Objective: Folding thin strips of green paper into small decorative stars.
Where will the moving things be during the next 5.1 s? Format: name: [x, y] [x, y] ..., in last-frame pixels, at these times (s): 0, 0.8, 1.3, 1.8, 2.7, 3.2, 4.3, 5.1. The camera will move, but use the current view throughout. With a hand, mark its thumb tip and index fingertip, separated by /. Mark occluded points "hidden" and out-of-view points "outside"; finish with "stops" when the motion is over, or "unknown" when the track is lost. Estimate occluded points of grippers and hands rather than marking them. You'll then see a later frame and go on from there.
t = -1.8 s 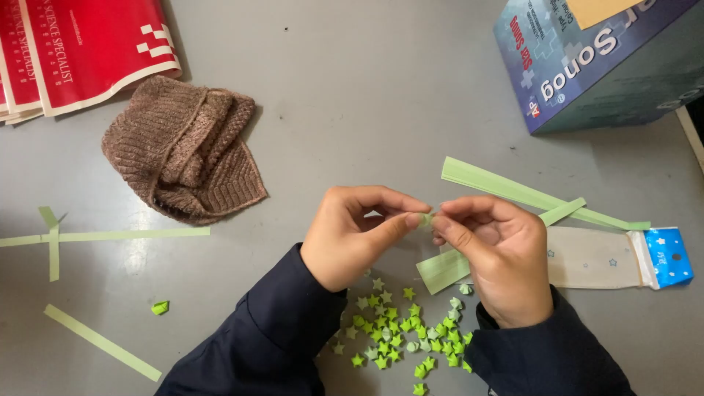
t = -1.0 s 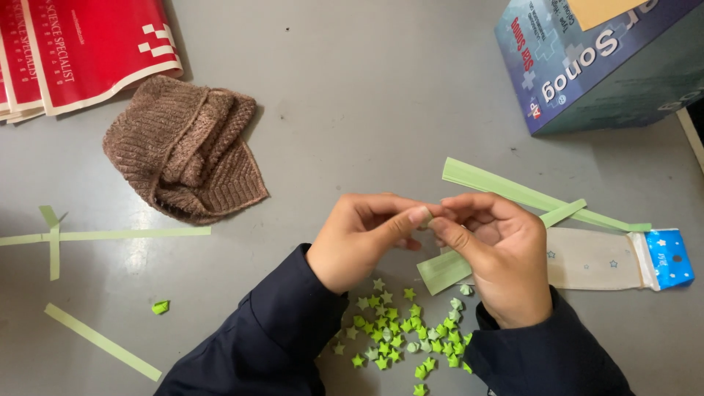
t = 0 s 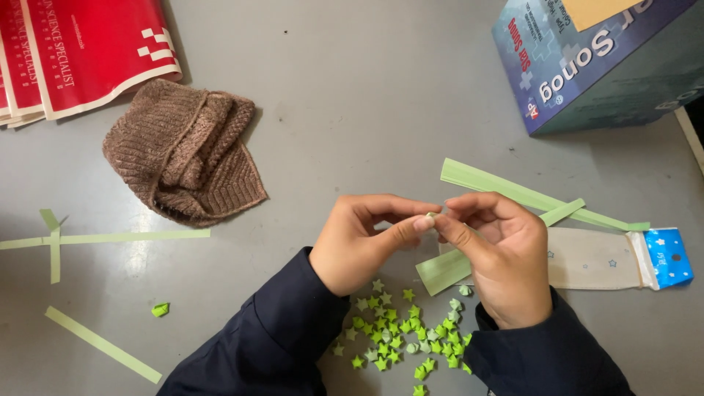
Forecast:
left hand: [429, 222]/[440, 212] [422, 221]/[432, 217] [417, 208]/[433, 209] [418, 208]/[431, 211] [428, 217]/[437, 208] [423, 225]/[437, 205] [423, 225]/[442, 210] [420, 213]/[424, 217]

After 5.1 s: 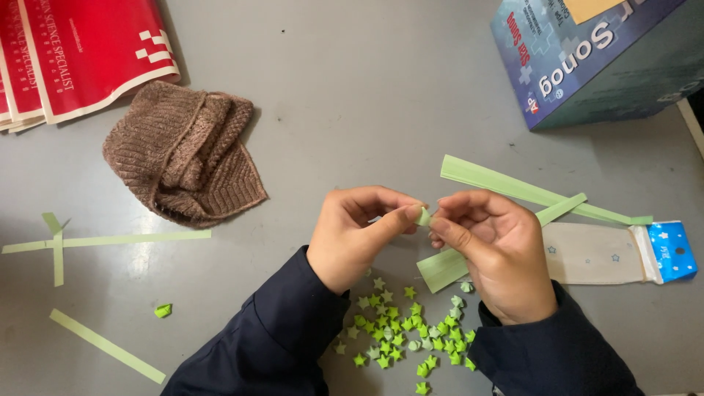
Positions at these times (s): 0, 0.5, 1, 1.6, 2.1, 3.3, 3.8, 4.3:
pale green folded paper star: [424, 217] [430, 219] [428, 210] [428, 217] [427, 222] [434, 224] [431, 234] [428, 247]
left hand: [418, 210]/[422, 214] [424, 219]/[435, 211] [422, 212]/[430, 206] [423, 216]/[424, 207] [434, 236]/[417, 212] [416, 226]/[428, 226] [421, 240]/[423, 223] [420, 254]/[413, 240]
right hand: [433, 226]/[441, 208] [436, 225]/[447, 208] [434, 219]/[440, 208] [419, 229]/[432, 216] [423, 232]/[437, 220] [431, 236]/[443, 221] [429, 249]/[441, 235] [426, 262]/[437, 243]

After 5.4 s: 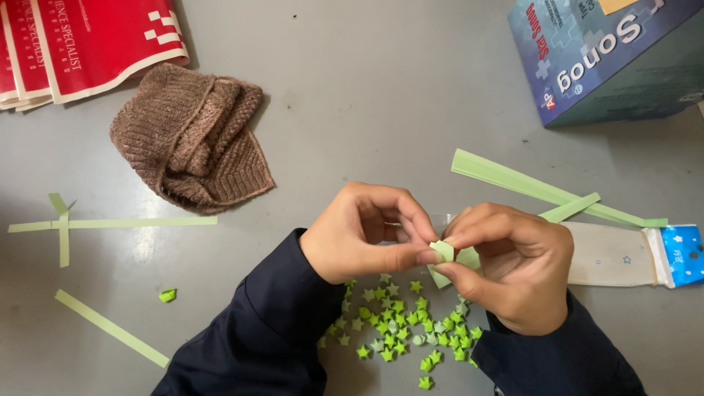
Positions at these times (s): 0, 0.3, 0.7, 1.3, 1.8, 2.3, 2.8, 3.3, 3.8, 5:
pale green folded paper star: [442, 252] [439, 247] [438, 250] [441, 246] [434, 220] [438, 219] [434, 232] [430, 224] [432, 222] [439, 218]
left hand: [433, 258]/[430, 241] [430, 252]/[427, 235] [428, 249]/[426, 243] [430, 238]/[435, 232] [432, 214]/[424, 205] [435, 220]/[427, 211] [441, 253]/[446, 220] [437, 237]/[444, 215] [440, 236]/[446, 213] [437, 224]/[442, 219]
right hand: [434, 265]/[453, 249] [428, 254]/[446, 243] [428, 256]/[446, 244] [430, 251]/[450, 240] [439, 227]/[433, 218] [446, 224]/[438, 231] [448, 228]/[442, 227] [448, 228]/[442, 226] [446, 229]/[444, 234] [452, 222]/[449, 227]

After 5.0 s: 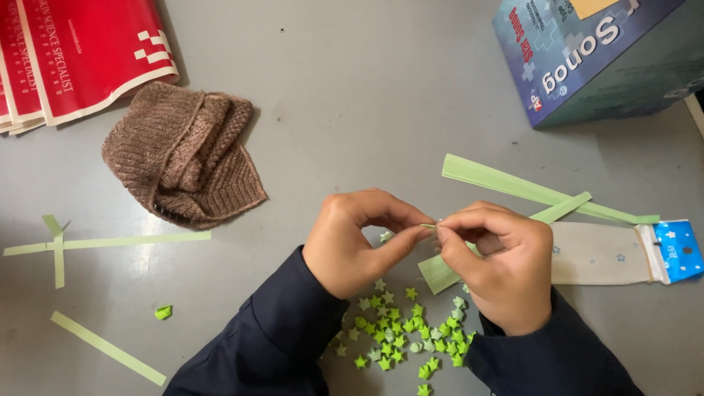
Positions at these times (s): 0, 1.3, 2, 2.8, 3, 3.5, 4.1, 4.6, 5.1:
pale green folded paper star: [429, 227] [430, 219] [433, 218] [437, 223] [437, 223] [436, 224] [434, 227] [446, 238] [444, 238]
left hand: [426, 233]/[431, 228] [425, 219]/[429, 224] [434, 223]/[435, 226] [419, 217]/[421, 220] [418, 215]/[422, 221] [413, 213]/[421, 221] [411, 216]/[418, 220] [422, 227]/[426, 230] [422, 231]/[426, 236]
right hand: [442, 230]/[440, 235] [427, 221]/[434, 210] [433, 221]/[437, 215] [432, 232]/[444, 217] [432, 233]/[443, 218] [432, 233]/[442, 218] [428, 235]/[438, 223] [433, 252]/[450, 231] [430, 254]/[445, 231]

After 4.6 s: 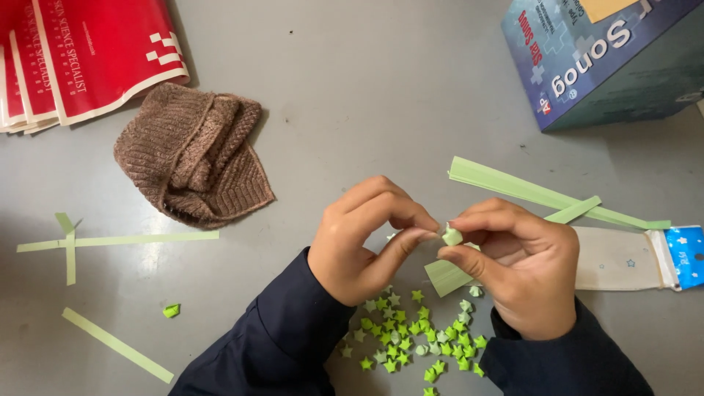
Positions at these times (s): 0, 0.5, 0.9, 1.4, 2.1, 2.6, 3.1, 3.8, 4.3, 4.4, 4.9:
pale green folded paper star: [452, 236] [450, 237] [449, 238] [453, 242] [450, 241] [448, 247] [455, 246] [451, 247] [443, 215] [417, 207] [297, 169]
left hand: [428, 225]/[432, 229] [428, 229]/[432, 234] [428, 229]/[430, 232] [433, 232]/[434, 234] [432, 237]/[434, 242] [428, 241]/[430, 247] [440, 245]/[442, 246] [434, 242]/[430, 246] [410, 213]/[409, 215] [413, 212]/[413, 212] [404, 228]/[407, 229]
right hand: [439, 252]/[456, 231] [436, 253]/[451, 230] [435, 251]/[450, 233] [447, 258]/[449, 233] [438, 257]/[452, 238] [454, 260]/[442, 235] [444, 266]/[452, 242] [436, 265]/[448, 245] [442, 232]/[439, 204] [432, 244]/[419, 207] [608, 219]/[613, 194]

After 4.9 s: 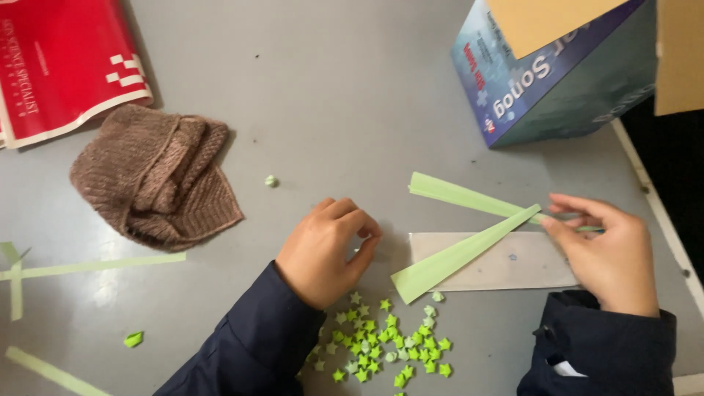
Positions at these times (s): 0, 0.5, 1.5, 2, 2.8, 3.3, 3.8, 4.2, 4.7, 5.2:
bundle of pale green paper strips: [466, 251] [468, 252] [501, 192] [438, 218] [396, 263] [373, 203] [357, 250] [309, 227] [360, 226] [396, 195]
single pale green paper strip: hidden hidden hidden hidden hidden hidden hidden hidden [247, 238] [235, 196]
left hand: [370, 239]/[374, 240] [379, 246]/[383, 246] [384, 249]/[388, 247] [413, 265]/[410, 215] [402, 313]/[405, 302] [406, 244]/[406, 229] [395, 239]/[411, 231] [409, 240]/[412, 226] [346, 216]/[374, 217] [340, 182]/[342, 184]
right hand: [546, 223]/[548, 201] [530, 229]/[527, 211] [591, 194]/[596, 178] [487, 232]/[498, 216] [410, 316]/[412, 291] [409, 242]/[418, 219] [418, 244]/[422, 221] [416, 241]/[429, 217] [403, 253]/[414, 247] [438, 208]/[444, 202]

